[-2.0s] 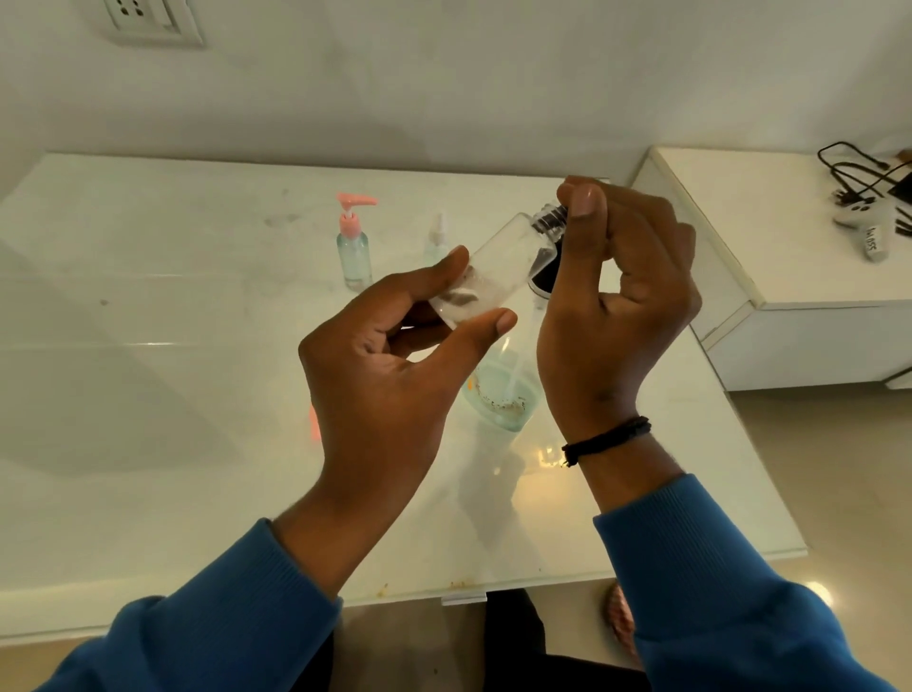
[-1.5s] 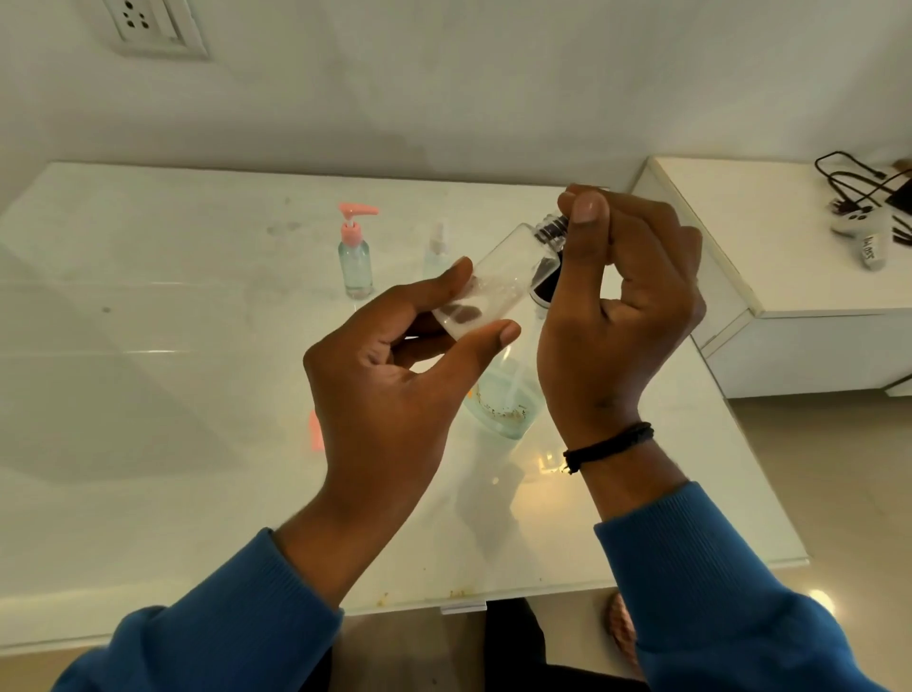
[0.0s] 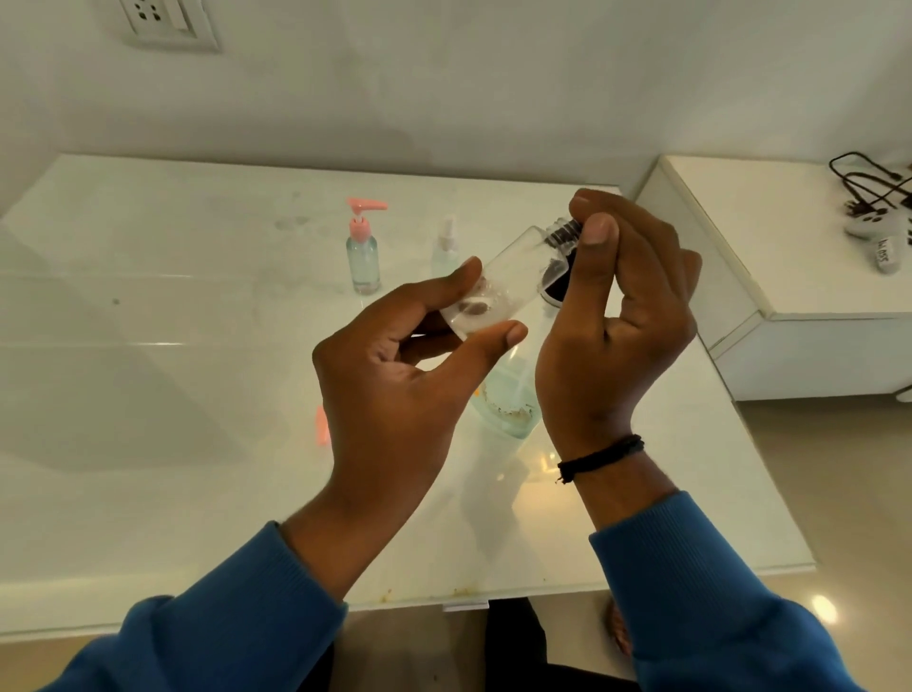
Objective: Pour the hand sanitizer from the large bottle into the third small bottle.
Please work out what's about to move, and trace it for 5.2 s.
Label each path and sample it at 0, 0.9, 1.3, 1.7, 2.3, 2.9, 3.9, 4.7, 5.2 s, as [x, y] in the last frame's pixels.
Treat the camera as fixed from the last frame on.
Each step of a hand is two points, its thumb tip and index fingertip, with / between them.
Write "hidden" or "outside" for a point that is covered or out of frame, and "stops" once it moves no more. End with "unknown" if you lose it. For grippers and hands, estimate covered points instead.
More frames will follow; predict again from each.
right hand: [608, 228]/[582, 214] [609, 214]/[582, 200] [609, 221]/[584, 209] [603, 227]/[585, 208] [602, 224]/[586, 203] [613, 208]/[590, 209] [615, 206]/[581, 246] [613, 200]/[579, 238] [614, 196]/[580, 234]

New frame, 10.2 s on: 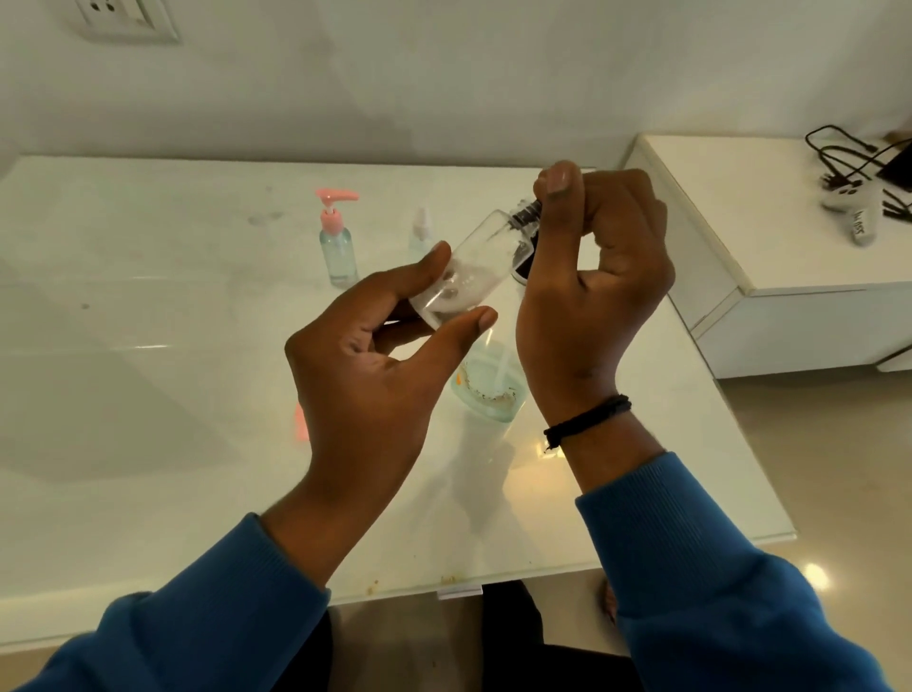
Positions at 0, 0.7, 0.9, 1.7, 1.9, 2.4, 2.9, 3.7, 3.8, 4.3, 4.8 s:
right hand: [572, 176]/[541, 219] [571, 173]/[544, 220] [576, 161]/[549, 216] [569, 171]/[542, 224] [577, 164]/[546, 223] [577, 167]/[547, 226] [577, 166]/[548, 222] [577, 159]/[551, 218] [570, 166]/[539, 222] [572, 162]/[542, 220] [571, 170]/[545, 221]

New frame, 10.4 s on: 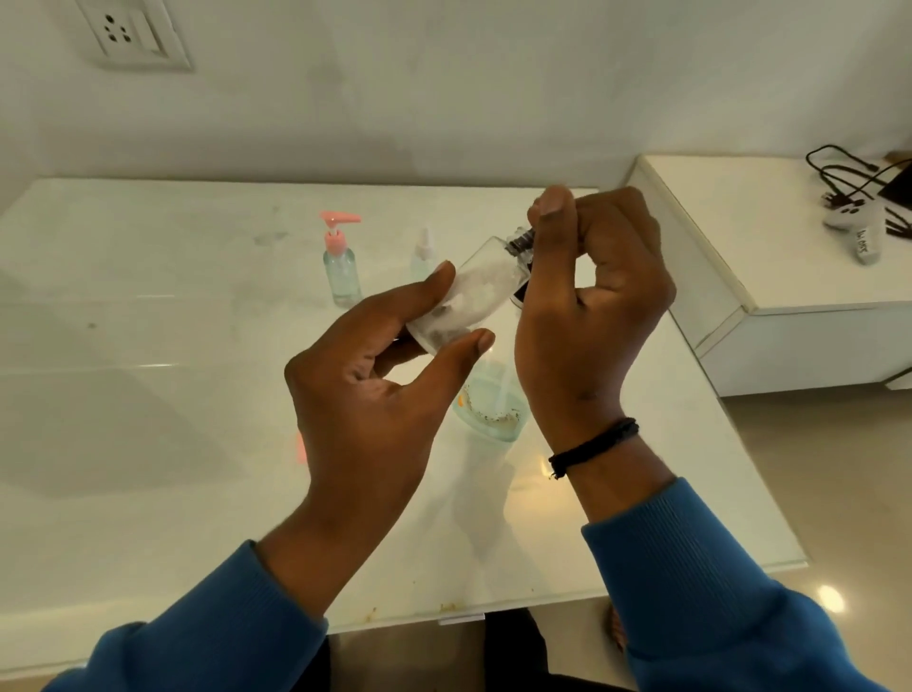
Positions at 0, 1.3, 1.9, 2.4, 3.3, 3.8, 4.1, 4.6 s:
right hand: [569, 201]/[541, 254] [570, 200]/[541, 247] [581, 200]/[546, 230] [576, 205]/[546, 246] [585, 200]/[552, 248] [583, 202]/[555, 252] [584, 203]/[552, 251] [587, 190]/[558, 242]

